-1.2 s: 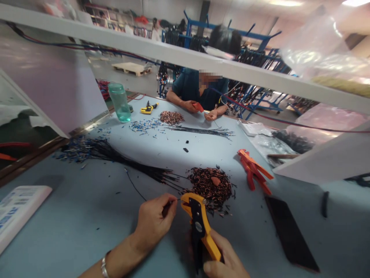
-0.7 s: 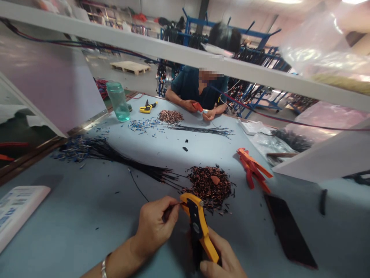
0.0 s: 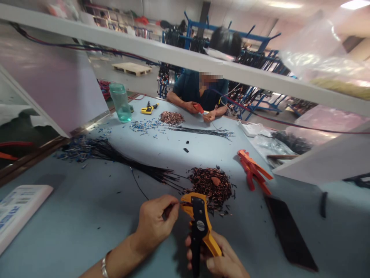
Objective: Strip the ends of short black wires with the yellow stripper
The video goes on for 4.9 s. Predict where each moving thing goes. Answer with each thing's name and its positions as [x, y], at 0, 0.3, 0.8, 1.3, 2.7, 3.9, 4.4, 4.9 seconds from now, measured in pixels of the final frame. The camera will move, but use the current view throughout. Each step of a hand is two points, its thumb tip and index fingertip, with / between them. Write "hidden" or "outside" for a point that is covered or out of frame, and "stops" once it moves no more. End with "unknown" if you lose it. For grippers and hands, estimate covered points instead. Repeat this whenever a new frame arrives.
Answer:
yellow and black wire stripper: [201, 229] [203, 226] [205, 226] [207, 224] [204, 227] [203, 225] [197, 228] [195, 227]
short black wire: [147, 199] [147, 198] [147, 197] [148, 200] [148, 200] [150, 207] [155, 208] [156, 210]
left hand: [176, 204]/[179, 211] [175, 203]/[178, 207] [175, 202]/[179, 207] [179, 202]/[185, 204] [179, 200]/[183, 207] [185, 208]/[184, 219] [194, 218]/[194, 225] [197, 220]/[196, 229]
right hand: [210, 270]/[192, 238] [213, 266]/[197, 231] [214, 264]/[196, 229] [216, 263]/[198, 226] [215, 268]/[196, 236] [206, 256]/[196, 228] [204, 261]/[200, 216] [203, 256]/[200, 216]

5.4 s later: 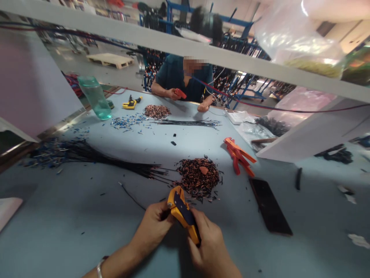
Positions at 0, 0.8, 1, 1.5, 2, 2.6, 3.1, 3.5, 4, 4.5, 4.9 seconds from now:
yellow and black wire stripper: [185, 215] [206, 205] [205, 204] [186, 215] [192, 199] [193, 202] [194, 224] [193, 248] [185, 227] [200, 239] [220, 229]
short black wire: [144, 208] [127, 198] [125, 198] [119, 195] [121, 194] [121, 194] [120, 195] [120, 193] [120, 193] [120, 192] [122, 191]
left hand: [183, 212]/[188, 218] [160, 190]/[163, 191] [159, 194]/[162, 189] [155, 187]/[159, 184] [153, 188]/[157, 178] [152, 188]/[157, 178] [152, 187]/[157, 178] [152, 187]/[157, 178] [151, 187]/[157, 178] [151, 186]/[157, 178] [154, 186]/[153, 175]
right hand: [192, 236]/[186, 212] [206, 227]/[196, 206] [208, 225]/[197, 206] [193, 241]/[178, 221] [192, 211]/[188, 208] [190, 214]/[188, 209] [197, 240]/[194, 236] [199, 272]/[202, 261] [195, 245]/[188, 214] [215, 256]/[203, 221] [218, 238]/[211, 218]

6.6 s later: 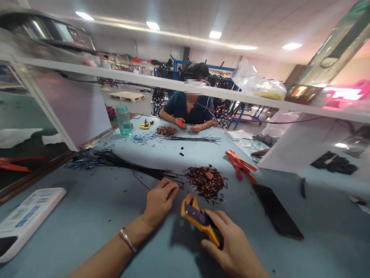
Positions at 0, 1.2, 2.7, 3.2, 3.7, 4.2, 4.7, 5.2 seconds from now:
yellow and black wire stripper: [202, 220] [188, 238] stops
short black wire: [149, 188] [160, 199] [181, 191] [183, 203] [158, 207] [159, 205] [157, 205] [160, 206]
left hand: [177, 187]/[178, 189] [191, 208]/[189, 211] [172, 193]/[178, 193] [176, 198]/[187, 192] [192, 213]/[196, 212] [191, 214]/[193, 216] [190, 212]/[191, 213] [191, 217]/[193, 218]
right hand: [206, 239]/[201, 212] [194, 210]/[192, 212] [224, 192]/[226, 195] [203, 204]/[205, 213] [195, 211]/[196, 222] [198, 209]/[205, 224] [199, 206]/[197, 207] [198, 212]/[199, 220]

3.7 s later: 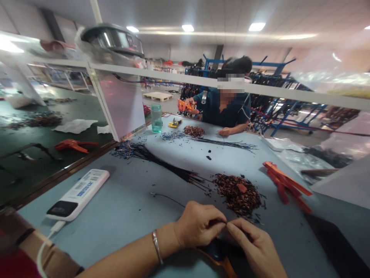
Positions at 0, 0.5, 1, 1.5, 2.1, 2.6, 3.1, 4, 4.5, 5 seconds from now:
yellow and black wire stripper: [217, 253] [217, 253] [217, 253] [217, 253] [217, 253] [217, 253] [217, 253] [217, 253] [217, 253] [213, 246]
short black wire: [184, 206] [185, 205] [184, 204] [186, 206] [184, 203] [184, 205] [184, 203] [184, 203] [178, 199] [173, 195]
left hand: [222, 224]/[226, 225] [221, 225]/[223, 228] [219, 222]/[220, 224] [219, 229]/[221, 229] [217, 222]/[218, 224] [216, 225]/[219, 226] [216, 221]/[218, 223] [217, 221]/[220, 222] [209, 208]/[213, 210] [205, 198]/[208, 200]
right hand: [226, 224]/[226, 237] [231, 223]/[238, 243] [231, 219]/[227, 218] [229, 225]/[229, 234] [239, 219]/[238, 224] [228, 224]/[226, 228] [231, 222]/[231, 225] [233, 224]/[231, 227] [229, 243]/[224, 237] outside/[217, 240]

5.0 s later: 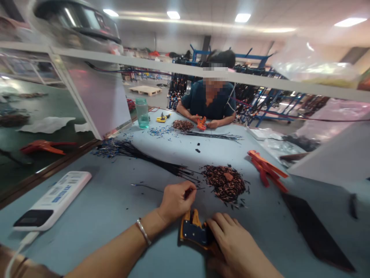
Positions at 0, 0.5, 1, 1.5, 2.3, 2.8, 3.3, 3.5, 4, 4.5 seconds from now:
short black wire: [162, 192] [164, 191] [180, 211] [194, 212] [219, 214] [209, 214] [206, 208] [213, 223] [194, 180] [214, 209]
left hand: [193, 191]/[196, 192] [195, 190]/[197, 194] [224, 261]/[212, 263] unknown
right hand: [216, 263]/[206, 229] [218, 239]/[207, 227] [205, 241]/[193, 231] unknown

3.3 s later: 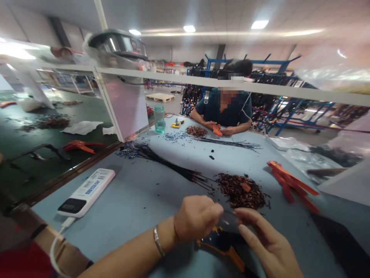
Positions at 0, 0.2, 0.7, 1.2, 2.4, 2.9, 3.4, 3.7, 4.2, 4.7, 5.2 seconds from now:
yellow and black wire stripper: [223, 243] [223, 243] [223, 243] [223, 243] [250, 221] [246, 222] [246, 223] [246, 225] [251, 223] [255, 222] [250, 233]
short black wire: [223, 215] [230, 231] [210, 185] [230, 217] [194, 187] [202, 195] [207, 200] [210, 202] [211, 194] [205, 188] [206, 188]
left hand: [220, 212]/[221, 214] [232, 234]/[227, 233] [225, 221]/[227, 221] [224, 222]/[225, 216] [203, 186]/[206, 186] [208, 191]/[210, 194] [214, 198]/[216, 201] [216, 200]/[219, 202] [213, 193]/[217, 195] [208, 190]/[212, 190] [205, 189]/[208, 190]
right hand: [240, 225]/[235, 215] [233, 233]/[229, 224] [236, 227]/[233, 232] [242, 219]/[242, 227] [252, 238]/[236, 216] [254, 257]/[233, 220] [254, 260]/[232, 222] [256, 263]/[232, 225] [261, 256]/[237, 222] [263, 250]/[240, 221] [255, 272]/[234, 231]

